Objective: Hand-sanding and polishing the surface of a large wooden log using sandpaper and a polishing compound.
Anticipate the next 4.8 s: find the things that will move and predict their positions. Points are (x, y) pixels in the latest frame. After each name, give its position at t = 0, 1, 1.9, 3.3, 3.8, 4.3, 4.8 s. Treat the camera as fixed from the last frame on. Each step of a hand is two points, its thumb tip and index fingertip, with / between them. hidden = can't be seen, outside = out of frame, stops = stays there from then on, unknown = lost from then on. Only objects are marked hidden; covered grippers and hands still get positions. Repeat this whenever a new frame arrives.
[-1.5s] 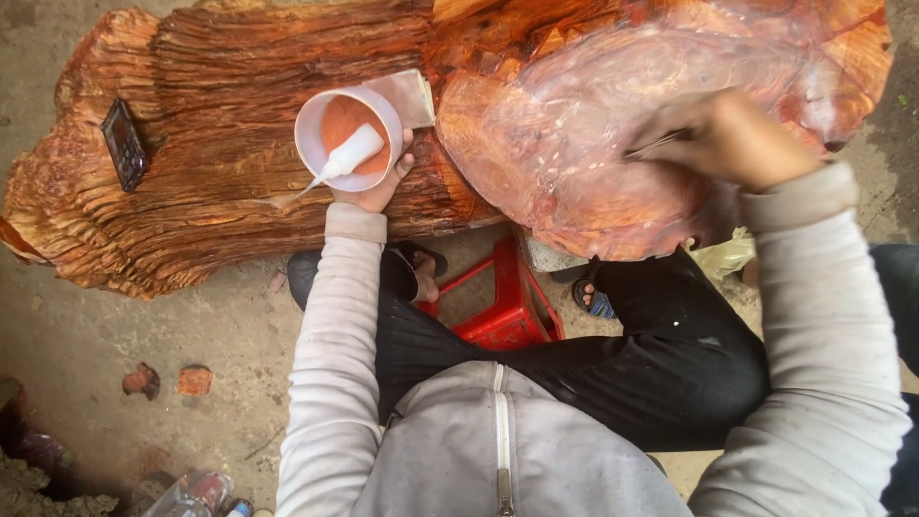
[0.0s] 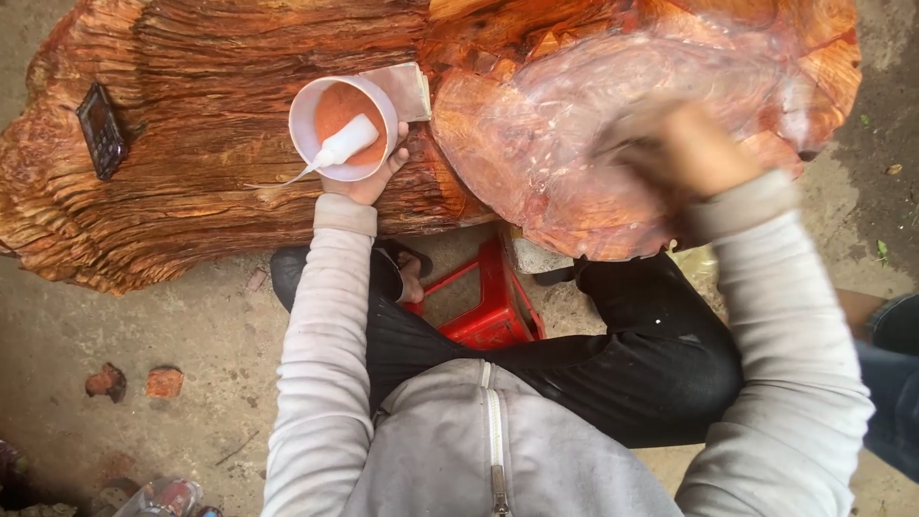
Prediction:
brown sandpaper piece: (617, 144) (628, 140) (654, 130) (648, 136) (625, 131) (549, 171) (542, 192)
right hand: (595, 160)/(592, 159) (622, 154)/(617, 143) (640, 145)/(643, 134) (633, 151)/(626, 137) (599, 162)/(589, 151) (543, 187)/(527, 189) (533, 203)/(534, 201)

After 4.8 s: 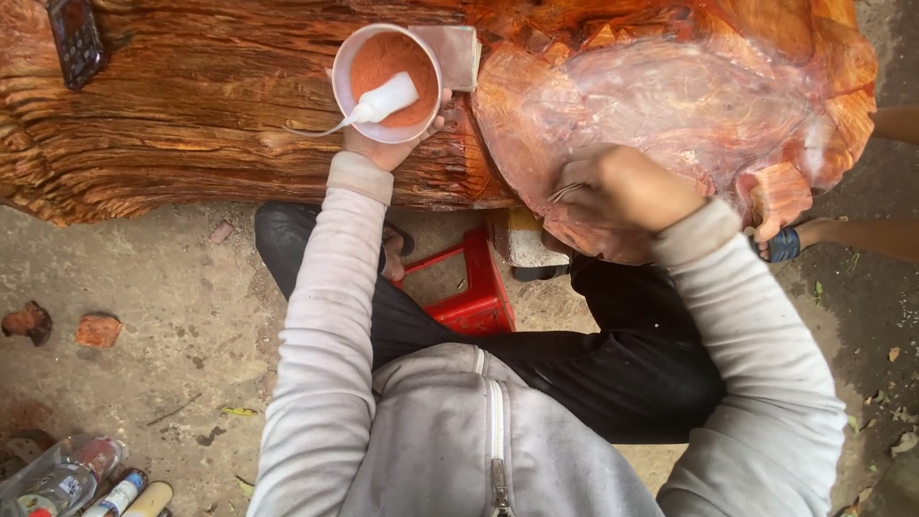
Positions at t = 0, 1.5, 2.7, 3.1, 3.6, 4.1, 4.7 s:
plastic cup of orange powder with small white bottle: (386, 83) (394, 84) (377, 80) (373, 81) (461, 202) (434, 174) (381, 84)
brown sandpaper piece: (573, 187) (776, 124) stops
folded pale sandpaper piece: (451, 56) (455, 64) (447, 60) (442, 58) (531, 202) (595, 186) (638, 163)
left hand: (337, 72)/(415, 61) (331, 72)/(411, 59) (362, 68)/(405, 69) (356, 69)/(403, 71) (416, 139)/(470, 153) (396, 128)/(456, 133) (351, 69)/(412, 55)
right hand: (566, 196)/(567, 194) (531, 231)/(595, 171) (597, 240)/(606, 246) (728, 169)/(736, 144) (526, 233)/(538, 181) (602, 204)/(590, 174) (629, 178)/(624, 149)

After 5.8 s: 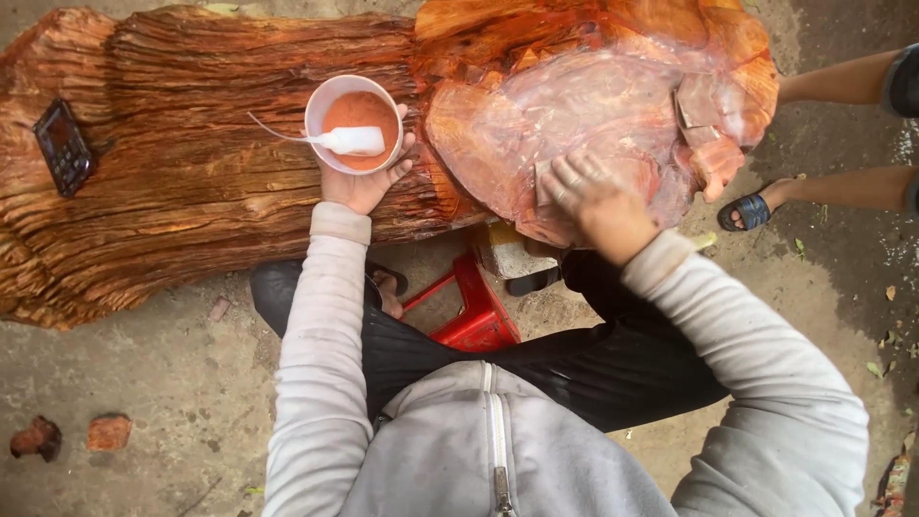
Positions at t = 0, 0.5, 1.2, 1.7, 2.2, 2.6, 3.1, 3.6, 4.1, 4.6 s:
folded pale sandpaper piece: (549, 181) (528, 180) (565, 148) (530, 143) (551, 126) (552, 126) (534, 139) (516, 147) (535, 118) (592, 85)
right hand: (573, 188)/(550, 168) (529, 200)/(537, 168) (556, 148)/(575, 157) (533, 161)/(517, 152) (549, 151)/(542, 149) (551, 148)/(552, 145) (531, 159)/(532, 156) (515, 163)/(507, 148) (541, 146)/(538, 138) (583, 95)/(586, 87)

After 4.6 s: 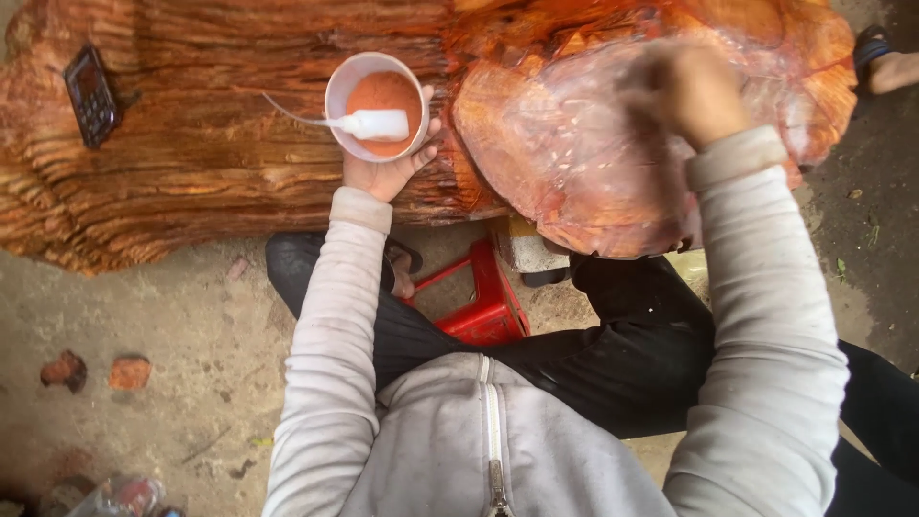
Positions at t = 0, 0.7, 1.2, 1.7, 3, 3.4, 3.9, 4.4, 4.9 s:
folded pale sandpaper piece: (639, 89) (605, 139) (560, 171) (538, 163) (543, 124) (553, 119) (510, 128) hidden hidden
left hand: (342, 110)/(419, 91) (335, 124)/(402, 94) (336, 125)/(402, 94) stops
right hand: (628, 99)/(632, 91) (610, 151)/(586, 126) (559, 179)/(560, 169) (553, 162)/(547, 146) (569, 138)/(555, 120) (574, 135)/(555, 115) (520, 147)/(509, 138) (491, 191)/(466, 171) (513, 220)/(500, 198)

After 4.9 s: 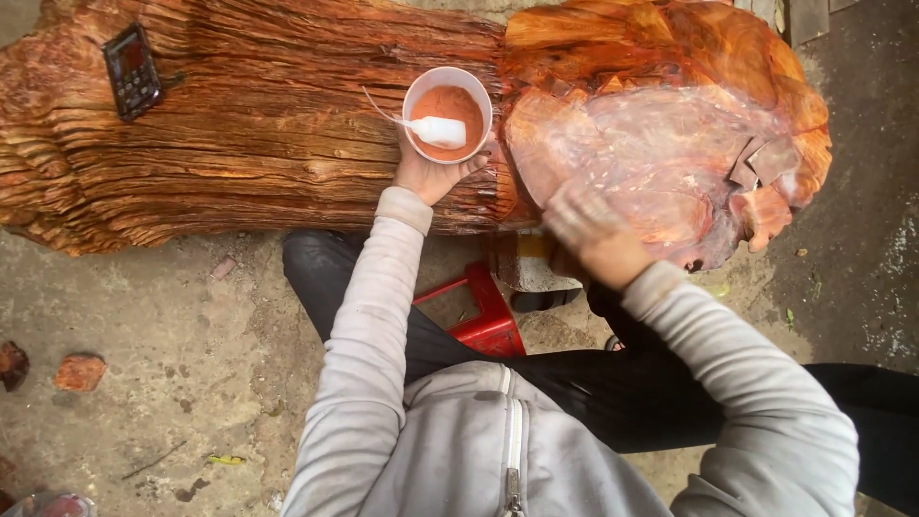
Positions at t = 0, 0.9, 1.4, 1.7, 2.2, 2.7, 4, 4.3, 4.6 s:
plastic cup of orange powder with small white bottle: (447, 115) (434, 111) (436, 114) (456, 258) (503, 295) (514, 310) stops
folded pale sandpaper piece: hidden hidden (518, 291) (521, 282) (544, 277) hidden hidden hidden hidden
bunch of banknotes: hidden hidden hidden hidden hidden outside (893, 434) outside (796, 455)
left hand: (395, 111)/(462, 106) (401, 111)/(471, 104) (405, 117)/(466, 113) (438, 219)/(473, 232) (472, 248)/(515, 255) (491, 276)/(520, 288) (490, 283)/(519, 295) stops
right hand: (552, 224)/(544, 202) (589, 269)/(573, 247) (531, 304)/(515, 277) (527, 292)/(535, 256) (552, 293)/(551, 278) (520, 300)/(522, 305) outside outside (820, 476)/(862, 512)

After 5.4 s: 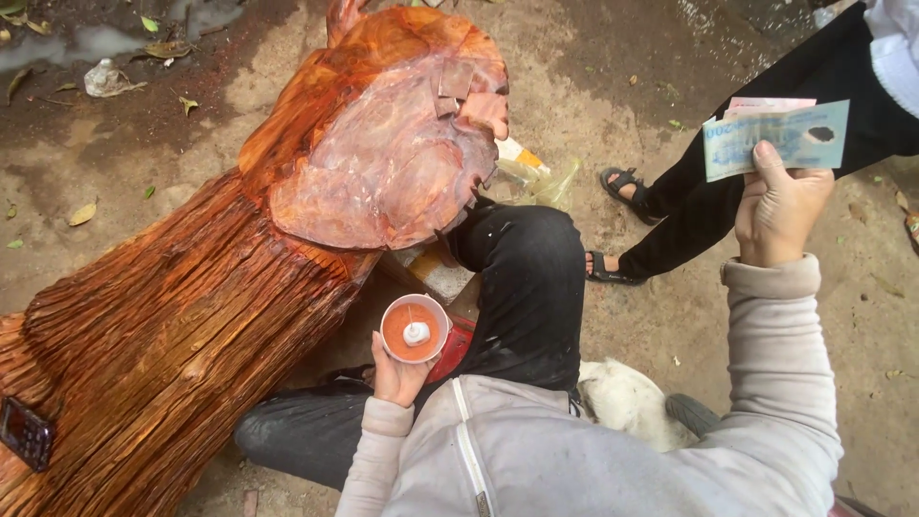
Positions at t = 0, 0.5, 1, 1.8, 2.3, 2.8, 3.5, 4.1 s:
plastic cup of orange powder with small white bottle: (415, 329) (408, 325) (401, 328) (401, 328) (403, 327) (383, 336) (392, 340) (386, 343)
bunch of banknotes: (775, 138) (769, 141) (712, 133) (707, 67) (697, 17) (550, 52) (399, 88) (406, 81)
left hand: (375, 333)/(410, 315) (368, 331)/(406, 313) (363, 335)/(399, 317) (361, 335)/(398, 318) (364, 334)/(402, 316) (341, 340)/(388, 307) (343, 332)/(386, 309) (334, 337)/(378, 309)
right hand: (754, 146)/(781, 127) (757, 140)/(780, 124) (704, 134)/(720, 120) (698, 67)/(708, 41) (679, 15)/outside unknown

